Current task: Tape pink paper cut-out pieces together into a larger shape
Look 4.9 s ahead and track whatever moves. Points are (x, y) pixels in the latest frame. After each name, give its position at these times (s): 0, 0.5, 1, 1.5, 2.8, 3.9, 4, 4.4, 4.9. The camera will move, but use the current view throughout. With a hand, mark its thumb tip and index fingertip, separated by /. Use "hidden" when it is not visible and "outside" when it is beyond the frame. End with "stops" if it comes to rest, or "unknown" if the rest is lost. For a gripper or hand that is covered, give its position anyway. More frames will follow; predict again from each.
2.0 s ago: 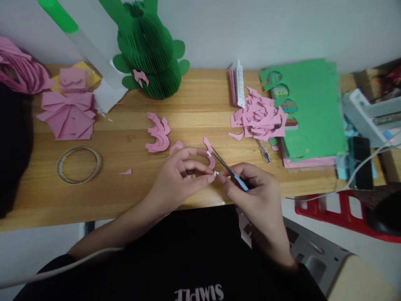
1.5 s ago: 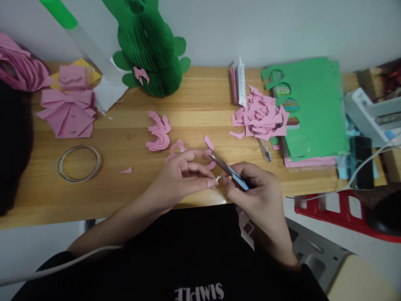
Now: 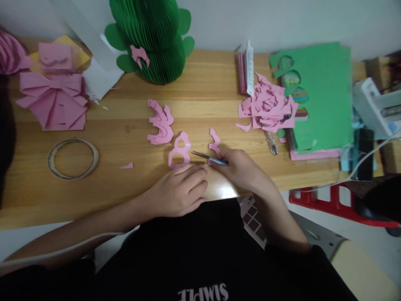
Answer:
blue-handled thread snips: (211, 159) (211, 158) (209, 159) (209, 159) (214, 154) (224, 164) (224, 164) (240, 150) (226, 142)
small white strip of tape: hidden hidden hidden hidden hidden (213, 171) (214, 174) (226, 157) hidden
left hand: (204, 195)/(202, 189) (206, 194)/(205, 187) (207, 195)/(205, 185) (208, 195)/(206, 183) (212, 201)/(210, 178) (197, 182)/(208, 183) (199, 182)/(210, 183) (205, 180)/(209, 174) (205, 165)/(208, 160)
right hand: (212, 162)/(211, 163) (211, 162)/(211, 162) (211, 164)/(209, 158) (214, 165)/(212, 156) (212, 161)/(212, 156) (216, 169)/(214, 174) (216, 171)/(215, 175) (227, 155)/(229, 163) (215, 145)/(214, 152)

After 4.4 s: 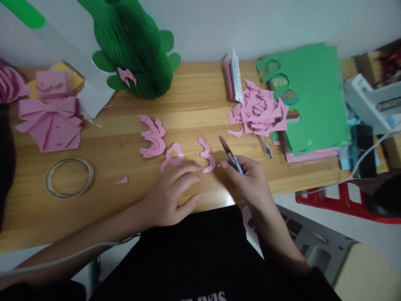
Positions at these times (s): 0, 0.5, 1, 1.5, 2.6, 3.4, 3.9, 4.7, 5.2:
blue-handled thread snips: (232, 157) (217, 150) (216, 151) (215, 151) (231, 161) (233, 147) (207, 134) (206, 133) (203, 133)
small white strip of tape: (219, 166) hidden hidden hidden hidden (217, 154) hidden hidden hidden
left hand: (198, 191)/(202, 184) (199, 174)/(201, 169) (199, 174)/(202, 168) (201, 176)/(205, 168) (199, 171)/(205, 176) (195, 162)/(204, 157) (209, 171)/(202, 148) (208, 177)/(201, 147) (209, 177)/(202, 147)
right hand: (219, 163)/(222, 171) (208, 154)/(207, 161) (209, 153)/(208, 160) (209, 156)/(209, 161) (217, 167)/(213, 170) (219, 153)/(219, 161) (204, 139)/(206, 146) (203, 139)/(207, 146) (204, 140)/(200, 143)

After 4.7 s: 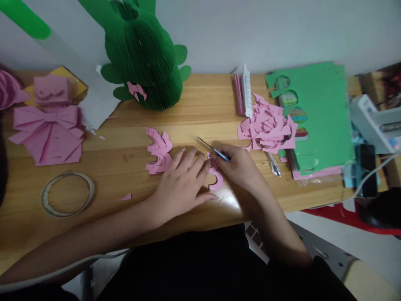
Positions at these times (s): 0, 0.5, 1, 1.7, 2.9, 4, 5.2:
blue-handled thread snips: (215, 150) (212, 149) (211, 148) (229, 151) (237, 173) (245, 179) (245, 179)
pink 3-shaped paper cut-out: (214, 171) (214, 171) (214, 171) (214, 171) (214, 171) (208, 175) (205, 175)
left hand: (215, 194)/(208, 162) (216, 194)/(209, 163) (219, 199)/(209, 165) (213, 188)/(210, 164) (210, 186)/(209, 182) (171, 189)/(173, 178) (202, 199)/(203, 172)
right hand: (211, 155)/(215, 163) (212, 155)/(207, 157) (212, 155)/(209, 157) (229, 159)/(228, 165) (241, 179)/(233, 168) (210, 187)/(212, 176) (207, 165)/(200, 163)

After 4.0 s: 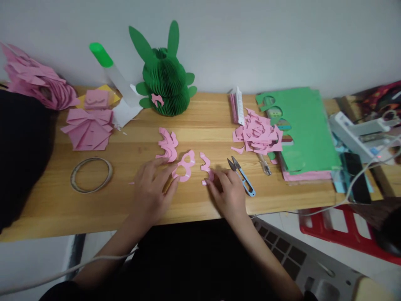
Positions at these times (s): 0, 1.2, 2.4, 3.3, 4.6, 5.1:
pink 3-shaped paper cut-out: (206, 168) (204, 168) (203, 167) (203, 175) (242, 154) hidden
left hand: (174, 174)/(177, 164) (200, 189)/(202, 166) (199, 188)/(202, 168) (204, 170)/(201, 167) (216, 201)/(223, 211) (226, 107)/(246, 113)
right hand: (207, 178)/(210, 170) (206, 160)/(200, 159) (206, 159)/(203, 159) (210, 159)/(207, 157) (246, 190)/(244, 202) unknown

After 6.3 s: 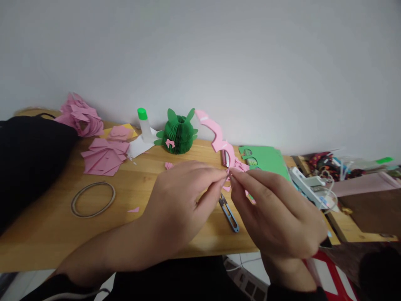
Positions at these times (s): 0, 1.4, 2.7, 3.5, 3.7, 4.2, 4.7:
pink 3-shaped paper cut-out: (219, 145) (237, 146) (104, 163) (177, 184) (178, 176) (179, 181) (176, 180)
left hand: (221, 176)/(231, 184) (225, 179)/(234, 189) (105, 197)/(114, 196) (173, 185)/(178, 196) (174, 180)/(181, 190) (177, 190)/(191, 187) (174, 192)/(185, 193)
right hand: (232, 181)/(229, 173) (237, 182)/(237, 176) (104, 163)/(118, 176) (181, 191)/(184, 196) (196, 182)/(196, 185) (190, 189)/(191, 191) (190, 191)/(188, 196)

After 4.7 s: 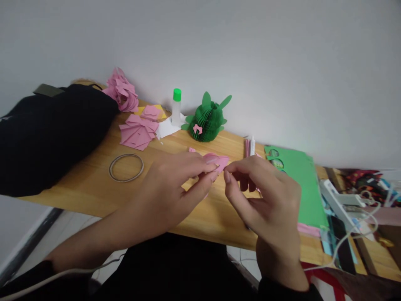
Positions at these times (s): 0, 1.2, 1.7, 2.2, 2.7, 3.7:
pink 3-shaped paper cut-out: (216, 161) (217, 165) (220, 169) (220, 168) (219, 168) (215, 165)
left hand: (213, 172)/(223, 176) (212, 173)/(224, 174) (212, 176)/(211, 188) (213, 175)/(209, 188) (212, 174)/(209, 188) (209, 172)/(220, 175)

